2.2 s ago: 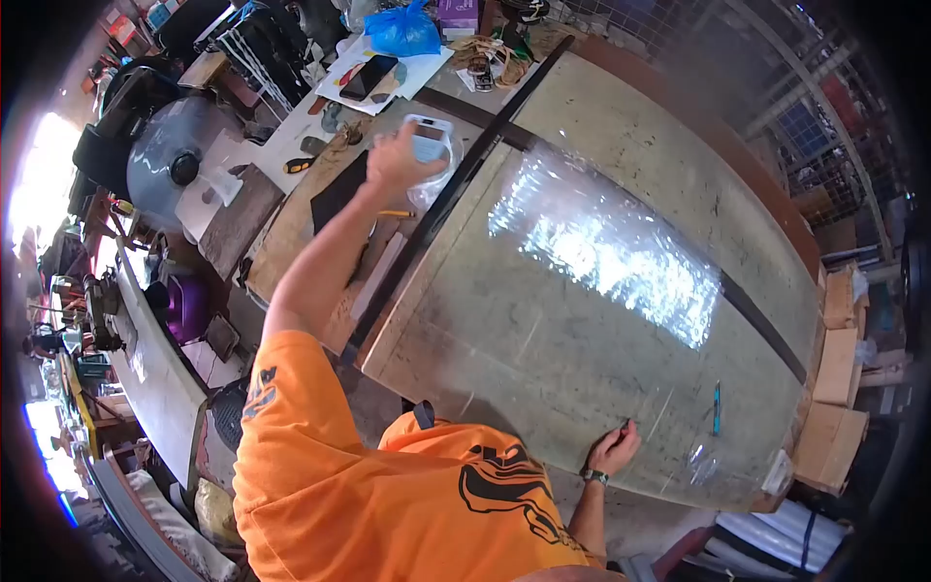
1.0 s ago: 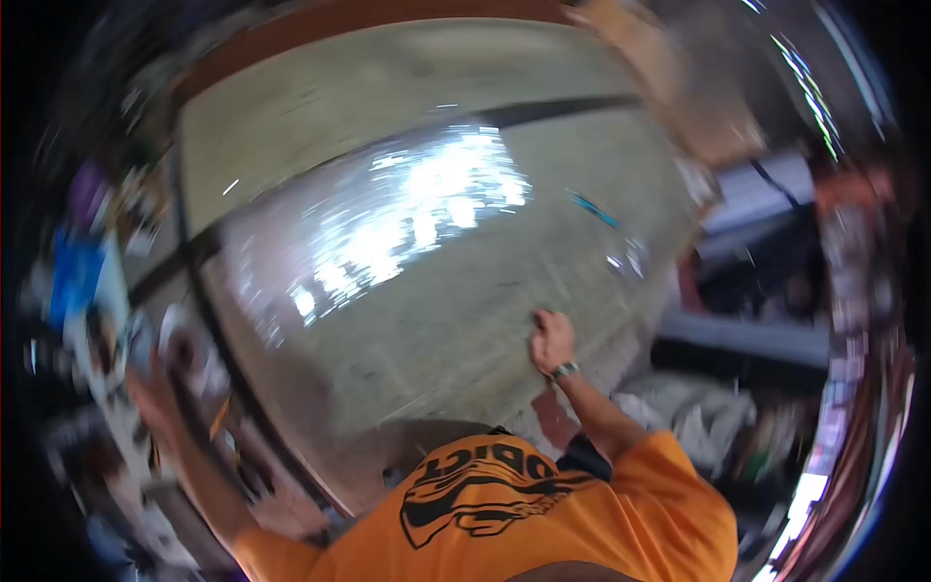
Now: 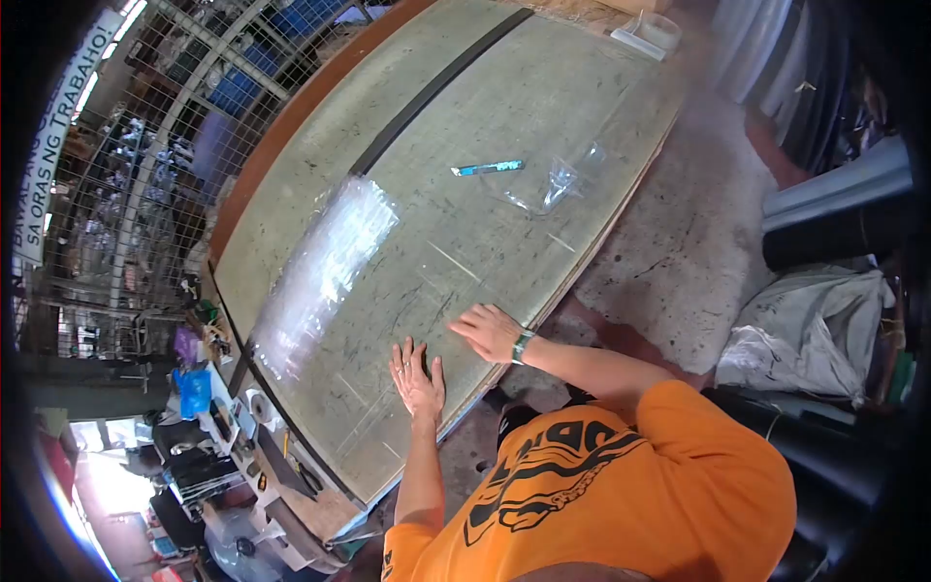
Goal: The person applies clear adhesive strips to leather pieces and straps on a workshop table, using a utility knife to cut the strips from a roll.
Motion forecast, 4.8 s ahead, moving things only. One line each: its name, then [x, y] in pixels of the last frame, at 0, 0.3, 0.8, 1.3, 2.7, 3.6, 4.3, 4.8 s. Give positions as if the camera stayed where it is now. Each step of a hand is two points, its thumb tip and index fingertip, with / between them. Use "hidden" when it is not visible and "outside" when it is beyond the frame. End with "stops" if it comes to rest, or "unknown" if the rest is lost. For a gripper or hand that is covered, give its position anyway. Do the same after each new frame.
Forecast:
blue utility knife: [489, 167] [489, 167] [489, 167] [486, 166] [531, 97] stops
roll of clear film: [655, 31] [655, 31] [655, 31] [655, 31] [655, 31] [663, 17] [659, 13] outside
clear plastic strip: [553, 186] [553, 186] [553, 186] [542, 197] [528, 179] [504, 218] stops
left hand: [434, 362]/[419, 347] [436, 357]/[423, 344] [433, 357]/[420, 344] [553, 198]/[535, 177] [526, 154]/[491, 135] [582, 13]/[579, 17] [630, 34]/[617, 30] [645, 24]/[647, 22]
right hand: [471, 342]/[455, 327] [534, 330]/[513, 320] [537, 156]/[532, 149] [511, 164]/[507, 153] [668, 65]/[669, 62] [673, 29]/[670, 22] [663, 29]/[659, 21] [656, 11]/outside

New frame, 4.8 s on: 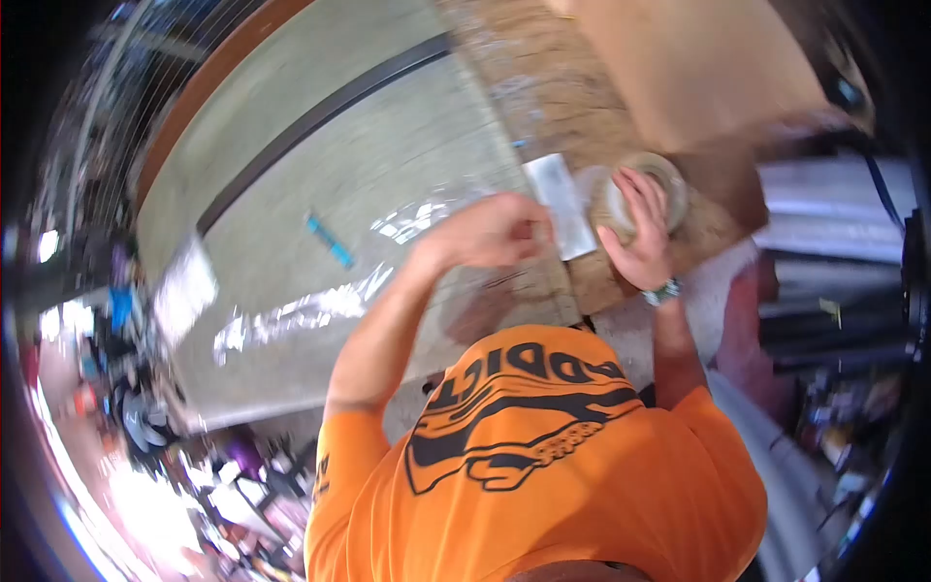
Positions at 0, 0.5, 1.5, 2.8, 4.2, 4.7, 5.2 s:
roll of clear film: [644, 196] [630, 217] [659, 188] [600, 205] stops
clear plastic strip: [303, 311] [303, 311] [259, 318] [286, 322] [271, 346] [275, 343] [282, 381]
left hand: [525, 251]/[541, 244] [425, 262]/[424, 249] [187, 386]/[188, 377] [260, 418]/[263, 416] [203, 384]/[207, 378] [205, 400]/[206, 398] [200, 433]/[199, 428]
right hand: [610, 218]/[619, 182] [632, 223]/[638, 221] [670, 162]/[684, 161] [280, 398]/[285, 394] [416, 306]/[414, 288] [204, 393]/[202, 377] [213, 414]/[213, 409]

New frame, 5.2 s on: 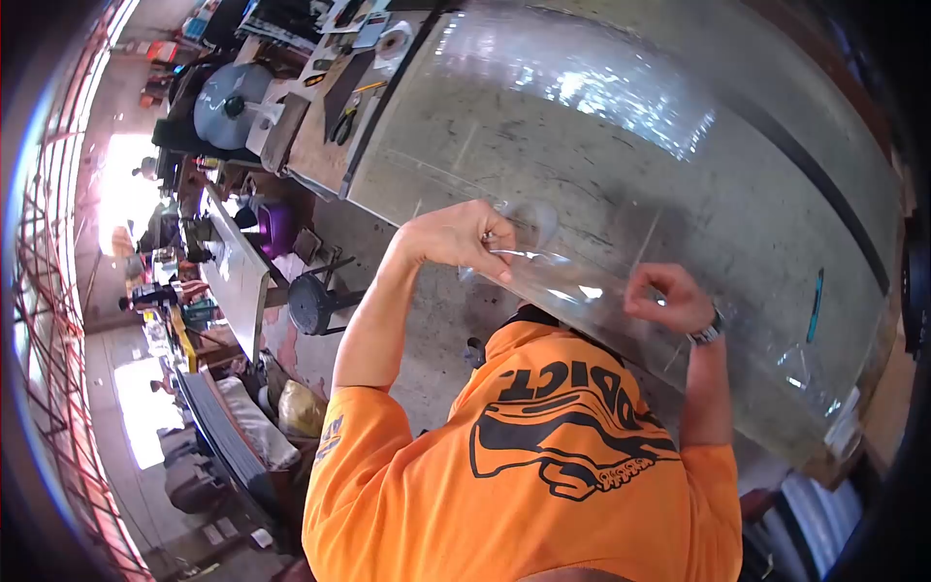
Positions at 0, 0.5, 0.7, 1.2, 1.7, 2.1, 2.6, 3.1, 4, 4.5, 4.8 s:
clear plastic strip: [570, 284] [468, 169] [475, 154] [490, 153] [488, 158] [484, 157] [484, 156] [527, 163] [516, 163] [494, 154] [498, 151]
left hand: [508, 280]/[501, 265] [381, 151]/[383, 148] [379, 132]/[383, 131] [387, 125]/[381, 125] [385, 122]/[378, 119] [383, 121]/[373, 113] [383, 121]/[378, 115] [387, 125]/[384, 119] [381, 120]/[379, 116] stops
right hand: [630, 309]/[637, 303] [612, 205]/[630, 210] [613, 210]/[626, 213] [660, 231]/[669, 235] [658, 236]/[665, 240] [658, 238]/[665, 241] [656, 237]/[665, 241] [658, 231]/[671, 243] [676, 243]/[692, 250] stops

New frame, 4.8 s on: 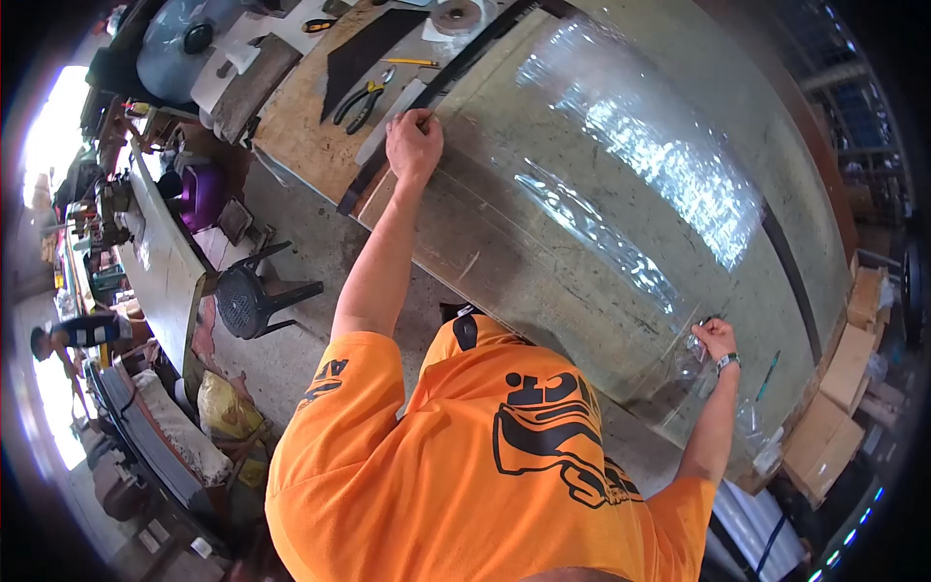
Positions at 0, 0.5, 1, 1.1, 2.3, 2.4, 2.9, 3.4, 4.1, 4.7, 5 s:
blue utility knife: [767, 377] [767, 377] [767, 377] [767, 377] [767, 373] [769, 373] [758, 365] [703, 395] [682, 338] [682, 332] [654, 389]
clear plastic strip: [575, 212] [599, 236] [596, 230] [594, 227] [613, 250] [603, 244] [582, 219] [587, 215] [579, 210] [571, 201] [581, 216]
left hand: [428, 120]/[424, 114] [430, 116]/[420, 109] [674, 300]/[690, 294] [677, 304]/[692, 305] [671, 303]/[685, 311] [670, 303]/[685, 311] [668, 304]/[683, 311] [667, 302]/[683, 308] [667, 298]/[682, 306] stops
right hand: [693, 327]/[702, 334] [691, 324]/[701, 334] [691, 324]/[700, 334] [691, 324]/[700, 335] [760, 384]/[761, 385] [768, 388]/[769, 387] [767, 358]/[760, 362] [705, 378]/[693, 372] [685, 326]/[682, 321] [685, 323]/[681, 323] [658, 374]/[647, 378]

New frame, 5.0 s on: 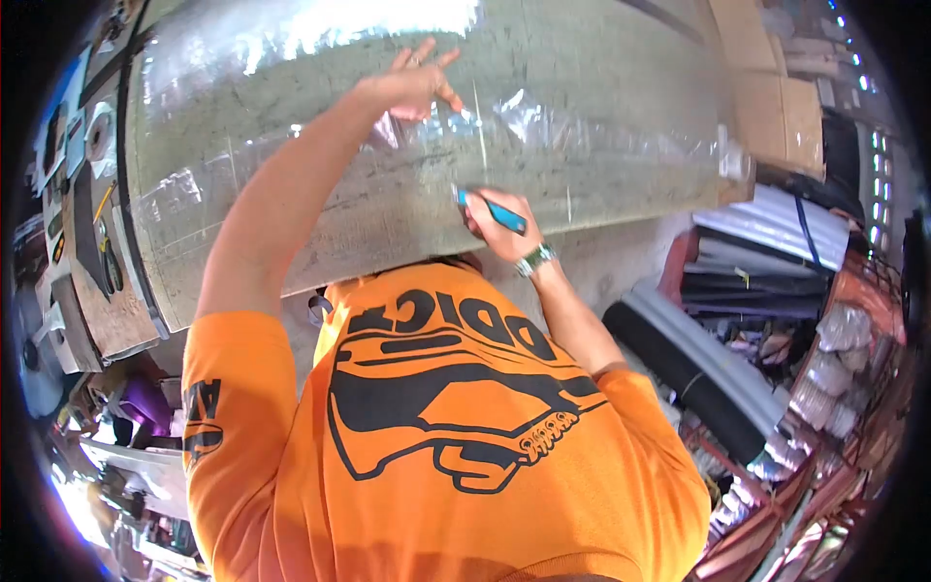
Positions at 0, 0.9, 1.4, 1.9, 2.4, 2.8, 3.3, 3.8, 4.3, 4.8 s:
blue utility knife: [492, 210] [599, 89] [599, 89] [599, 89] [599, 89] [599, 89] [602, 87] [591, 75] [570, 36] [570, 36]
clear plastic strip: [291, 140] [298, 164] [342, 135] outside outside outside outside stops
left hand: [418, 118]/[455, 104] [439, 145]/[417, 137] [319, 171]/[311, 161] [151, 45]/[151, 49] [159, 48]/[146, 52] [158, 45]/[141, 49] [245, 81]/[232, 65] [483, 158]/[486, 144] [356, 155]/[340, 117] [400, 150]/[378, 107]
right hand: [477, 193]/[476, 205] [450, 140]/[442, 126] [538, 60]/[543, 59] outside outside outside [604, 112]/[609, 117] [605, 95]/[611, 85] [543, 74]/[542, 60] [524, 138]/[527, 105]

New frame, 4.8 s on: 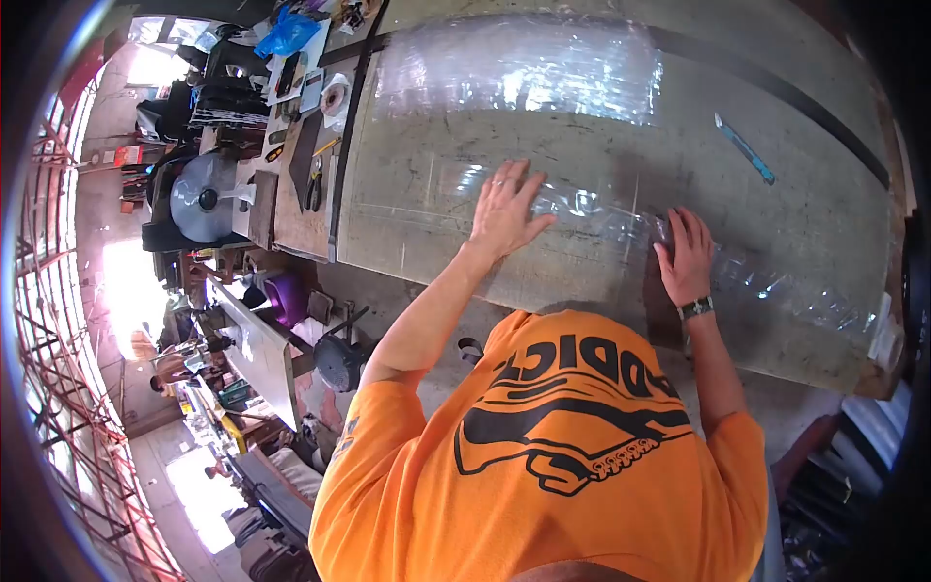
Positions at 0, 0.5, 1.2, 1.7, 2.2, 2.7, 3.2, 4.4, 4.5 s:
left hand: [550, 217]/[541, 176] [457, 207]/[437, 177] [373, 191]/[355, 177] [371, 189]/[351, 177] [374, 188]/[358, 174] [376, 191]/[358, 176] [368, 189]/[351, 178] [371, 166]/[355, 163] [464, 159]/[447, 137]
right hand: [664, 244]/[673, 213] [617, 259]/[638, 225] [529, 234]/[542, 196] [561, 233]/[579, 199] [607, 246]/[633, 217] [616, 248]/[634, 217] [607, 245]/[627, 213] [609, 247]/[636, 220] [609, 247]/[636, 221]

